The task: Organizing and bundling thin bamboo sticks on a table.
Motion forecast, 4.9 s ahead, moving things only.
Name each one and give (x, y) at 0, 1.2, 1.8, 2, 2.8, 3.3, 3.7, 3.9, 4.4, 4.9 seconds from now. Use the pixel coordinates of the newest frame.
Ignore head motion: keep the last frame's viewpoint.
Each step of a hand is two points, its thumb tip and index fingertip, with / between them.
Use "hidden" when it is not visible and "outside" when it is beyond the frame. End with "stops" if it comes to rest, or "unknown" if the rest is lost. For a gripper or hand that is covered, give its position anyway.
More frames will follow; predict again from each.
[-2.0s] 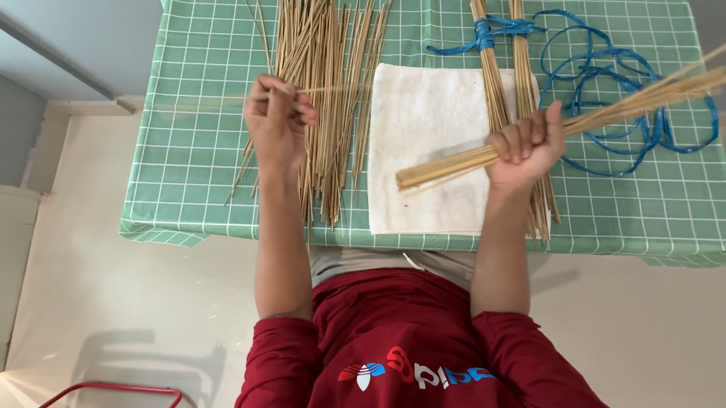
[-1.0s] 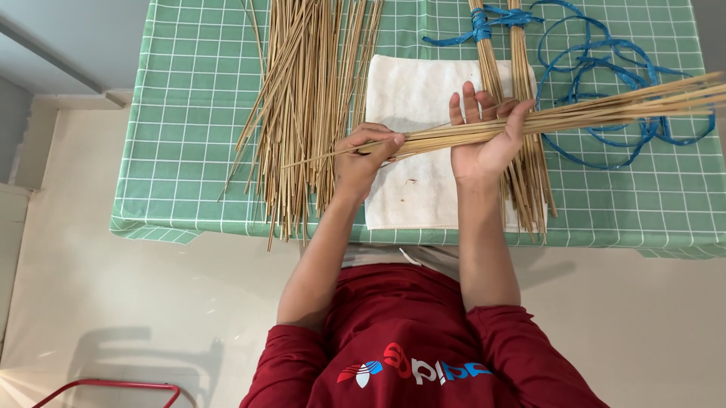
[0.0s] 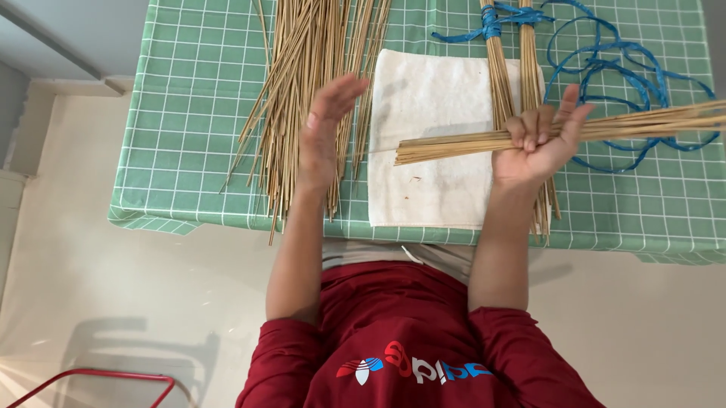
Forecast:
bundle of untied bamboo sticks: (567, 133) (554, 132) (545, 145) (547, 146) (558, 138) (557, 138) (560, 137) (547, 141) (563, 145) (545, 146)
left hand: (310, 115)/(350, 77) (350, 150)/(387, 92) (344, 153)/(365, 85) (358, 161)/(383, 90) (366, 155)/(404, 95) (374, 155)/(405, 92) (367, 154)/(395, 117) (418, 181)/(416, 144) (424, 163)/(422, 148) (397, 164)/(405, 123)
right hand: (591, 112)/(572, 87) (543, 104)/(524, 142) (513, 125)/(505, 157) (510, 131)/(501, 162) (499, 137)/(500, 157) (499, 135)/(499, 156) (520, 131)/(519, 153) (536, 127)/(533, 150) (551, 127)/(545, 152) (520, 127)/(514, 153)

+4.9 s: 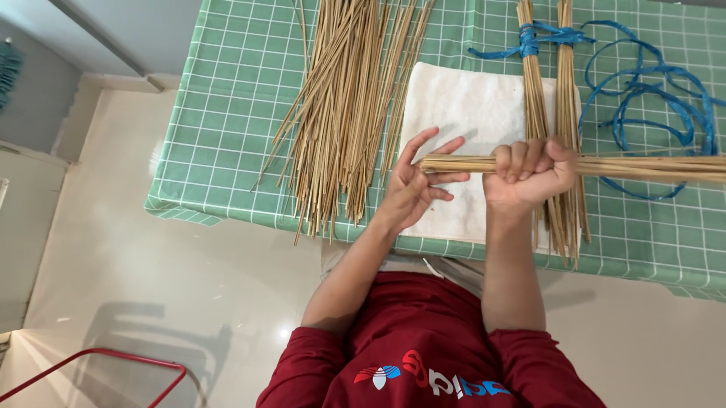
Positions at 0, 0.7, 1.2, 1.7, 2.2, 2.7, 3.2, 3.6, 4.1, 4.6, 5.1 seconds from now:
bundle of untied bamboo sticks: (579, 165) (595, 157) (602, 153) (587, 147) (553, 127) (547, 129) (548, 132) (551, 131) (553, 131) (551, 130) (546, 129)
left hand: (425, 173)/(436, 134) (397, 138)/(404, 176) (404, 147)/(413, 184) (410, 168)/(411, 154) (376, 160)/(373, 144) (371, 152)/(363, 130) (375, 162)/(369, 138) (363, 148)/(357, 125) (351, 134)/(356, 139) (354, 134)/(350, 132) (351, 139)/(355, 140)
right hand: (552, 145)/(544, 171) (538, 137)/(513, 149) (531, 136)/(524, 175) (547, 133)/(551, 165) (488, 136)/(497, 163) (475, 140)/(487, 164) stops

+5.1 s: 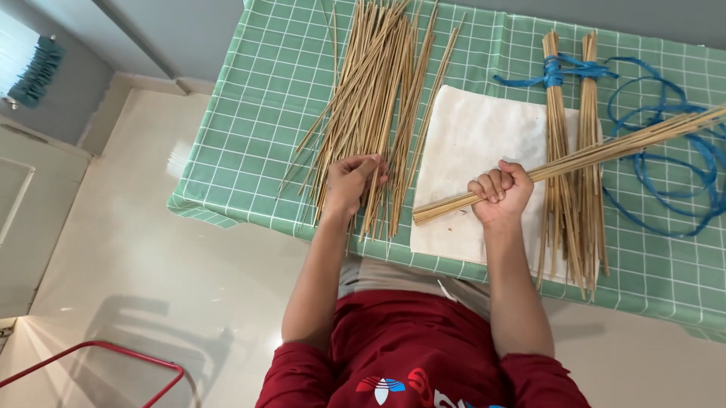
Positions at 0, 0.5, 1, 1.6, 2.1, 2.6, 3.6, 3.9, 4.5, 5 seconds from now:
bundle of untied bamboo sticks: (571, 162) (571, 166) (574, 180) (577, 178) (582, 180) (597, 179) (589, 187) stops
single thin bamboo stick: (383, 131) (414, 116) (447, 100) (431, 147) (367, 168) (551, 184) (527, 184) (564, 184) (576, 183) hidden
single thin bamboo stick: hidden (364, 114) (406, 111) stops
left hand: (378, 157)/(381, 158) (374, 153)/(373, 150) (425, 205)/(427, 183) (423, 172)/(430, 158) (460, 164)/(454, 161) (479, 176)/(475, 169) (398, 173)/(395, 171) (461, 187)/(454, 180) (427, 171)/(440, 173) (422, 168)/(432, 171)
right hand: (502, 166)/(509, 189) (504, 166)/(511, 188) (519, 168)/(520, 192) (518, 167)/(519, 192) (524, 166)/(519, 189) (542, 164)/(525, 161) (556, 166)/(530, 169) (548, 162)/(526, 179) (545, 161)/(525, 184) (540, 161)/(519, 186)

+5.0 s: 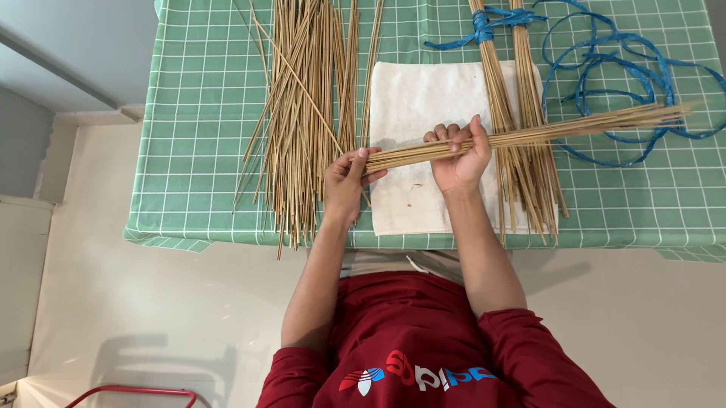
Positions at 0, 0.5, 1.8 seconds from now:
left hand: (362, 149)/(373, 150) (364, 152)/(378, 150) (372, 184)/(378, 154)
right hand: (475, 117)/(461, 146) (492, 116)/(469, 144) (496, 125)/(489, 166)

